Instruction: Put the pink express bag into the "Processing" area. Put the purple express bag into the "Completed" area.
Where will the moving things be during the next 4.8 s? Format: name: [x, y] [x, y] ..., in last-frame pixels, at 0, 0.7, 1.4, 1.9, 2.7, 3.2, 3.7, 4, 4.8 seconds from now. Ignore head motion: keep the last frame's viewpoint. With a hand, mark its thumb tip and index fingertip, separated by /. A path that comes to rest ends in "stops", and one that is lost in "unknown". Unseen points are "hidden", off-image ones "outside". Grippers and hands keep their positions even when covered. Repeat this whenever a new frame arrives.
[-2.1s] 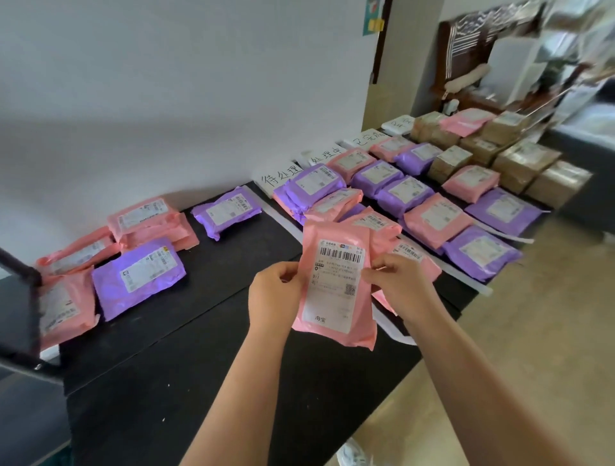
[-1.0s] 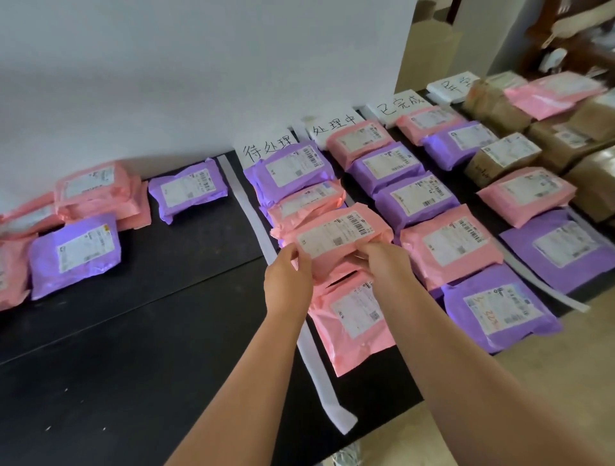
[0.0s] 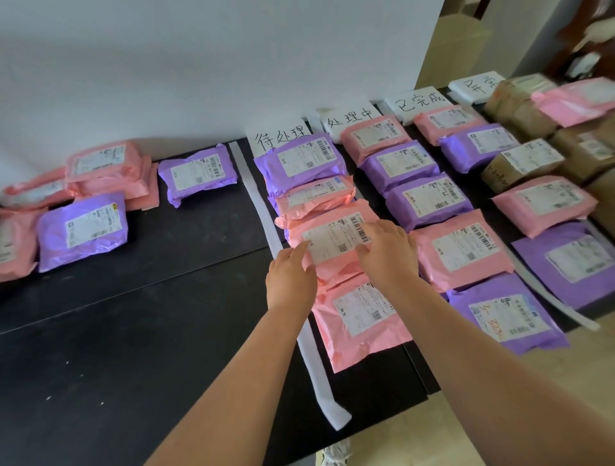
purple express bag with red handwriting: [84, 230] [84, 230] [84, 230] [82, 228] [85, 250] [34, 279] [1, 308] [8, 293] outside
left hand: [308, 263]/[303, 240] [173, 282]/[158, 255] [16, 287]/[21, 265] [47, 260]/[52, 236] [40, 270]/[54, 257] outside outside outside outside
right hand: [362, 244]/[364, 222] [236, 261]/[238, 240] [76, 265]/[84, 249] [91, 244]/[94, 235] [106, 244]/[101, 246] [46, 266]/[21, 269] outside [11, 294]/outside outside

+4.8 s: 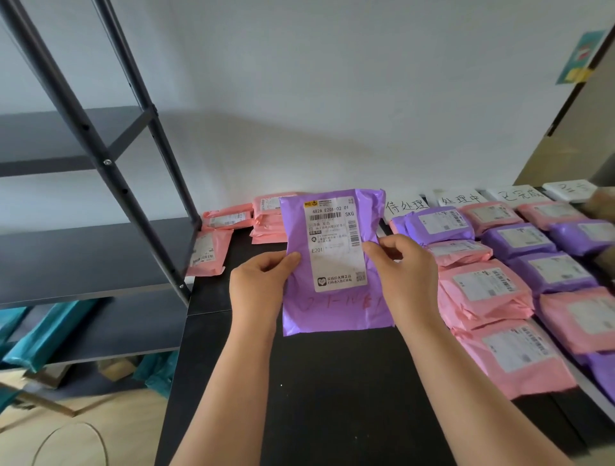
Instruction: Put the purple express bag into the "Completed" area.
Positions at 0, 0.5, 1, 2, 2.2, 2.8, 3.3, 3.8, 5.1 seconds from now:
purple express bag with red handwriting: [335, 261] [333, 258] [337, 269] [372, 269] [407, 292] outside outside outside outside
left hand: [296, 256]/[297, 253] [288, 248]/[286, 244] [294, 233]/[288, 253] [327, 258]/[329, 249] [361, 273]/[365, 264] [554, 354]/[560, 346] outside outside outside
right hand: [367, 242]/[369, 249] [370, 234]/[368, 240] [372, 239]/[368, 243] [416, 256]/[418, 255] [454, 279]/[461, 279] outside outside outside outside

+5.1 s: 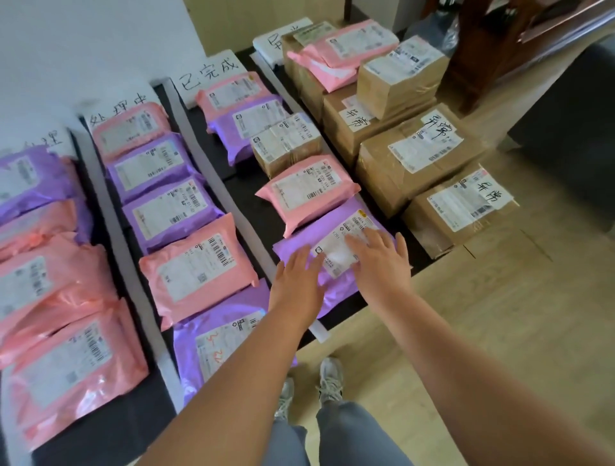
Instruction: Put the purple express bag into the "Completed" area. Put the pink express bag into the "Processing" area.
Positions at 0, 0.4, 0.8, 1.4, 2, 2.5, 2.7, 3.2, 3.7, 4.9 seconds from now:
purple express bag with red handwriting: [338, 252] [336, 254] [336, 266] [336, 266] hidden hidden hidden hidden hidden hidden
left hand: [322, 279]/[320, 246] [312, 283]/[311, 243] [245, 271]/[231, 228] outside outside outside outside outside outside outside
right hand: [358, 258]/[347, 228] [355, 257]/[351, 231] [306, 248]/[304, 223] outside outside outside outside outside outside outside

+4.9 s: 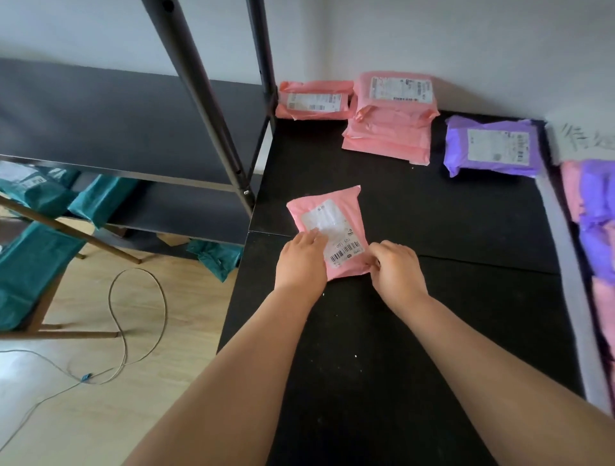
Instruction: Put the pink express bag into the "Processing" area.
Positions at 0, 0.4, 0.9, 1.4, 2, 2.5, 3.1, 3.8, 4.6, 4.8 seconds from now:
pink express bag: [332, 233] [329, 244] [350, 274] [361, 292] [422, 240] [448, 198] [456, 195] [493, 260] outside outside
left hand: [317, 253]/[323, 227] [315, 260]/[331, 237] [326, 262]/[333, 248] [339, 277]/[344, 276] [408, 249]/[394, 258] [419, 203]/[406, 216] [419, 192]/[423, 194] [542, 218]/[539, 202] outside outside
right hand: [374, 264]/[366, 262] [366, 263]/[370, 242] [388, 264]/[383, 241] [411, 287]/[411, 266] [466, 236]/[503, 230] [561, 199]/[548, 213] outside outside outside outside

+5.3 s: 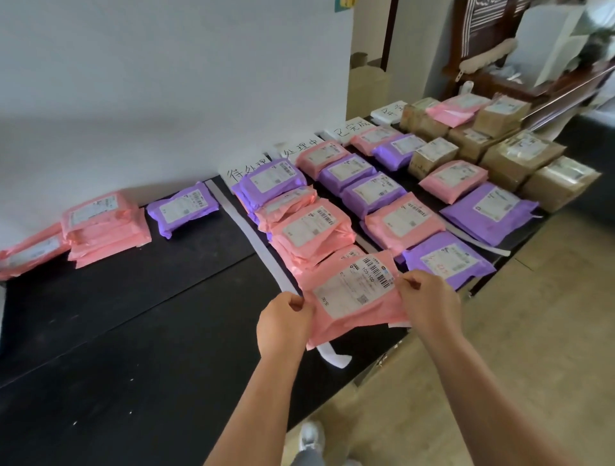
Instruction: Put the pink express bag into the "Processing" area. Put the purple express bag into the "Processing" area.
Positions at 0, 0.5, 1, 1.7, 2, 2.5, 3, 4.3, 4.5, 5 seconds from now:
pink express bag: [354, 293] [405, 271] [430, 265] [419, 272] [422, 270] [439, 259] stops
small purple express bag: [183, 208] [183, 208] [183, 208] [183, 208] [183, 208] [183, 208] [183, 208] [190, 210] [194, 214] [193, 218]
left hand: [308, 295]/[306, 302] [373, 256]/[368, 260] [423, 258]/[417, 256] [427, 272]/[419, 261] [425, 257]/[412, 244] [364, 250]/[343, 235] [209, 310]/[185, 291] [162, 225]/[160, 220] [160, 225]/[160, 222] [157, 223]/[157, 223]
right hand: [405, 279]/[397, 287] [448, 246]/[445, 255] [471, 242]/[478, 240] [466, 255]/[467, 241] [462, 240]/[467, 224] [400, 229]/[398, 214] [260, 293]/[263, 265] [196, 209]/[203, 198] [200, 209]/[210, 200] [200, 195]/[209, 197]

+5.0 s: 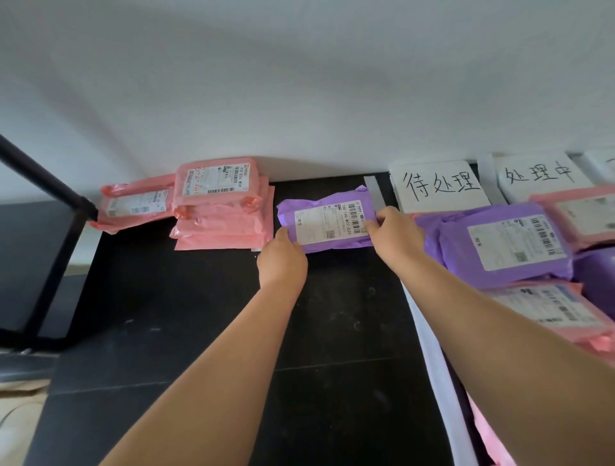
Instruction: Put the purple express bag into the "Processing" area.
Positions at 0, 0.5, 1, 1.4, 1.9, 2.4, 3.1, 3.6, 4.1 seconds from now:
small purple express bag: [328, 222] [321, 229] [319, 284] [302, 348] [257, 438] outside outside outside outside
left hand: [291, 241]/[289, 234] [280, 282]/[272, 266] [259, 276]/[259, 240] [184, 399]/[209, 353] unknown
right hand: [367, 217]/[375, 220] [382, 217]/[383, 222] [380, 240]/[368, 252] [389, 336]/[368, 374] unknown

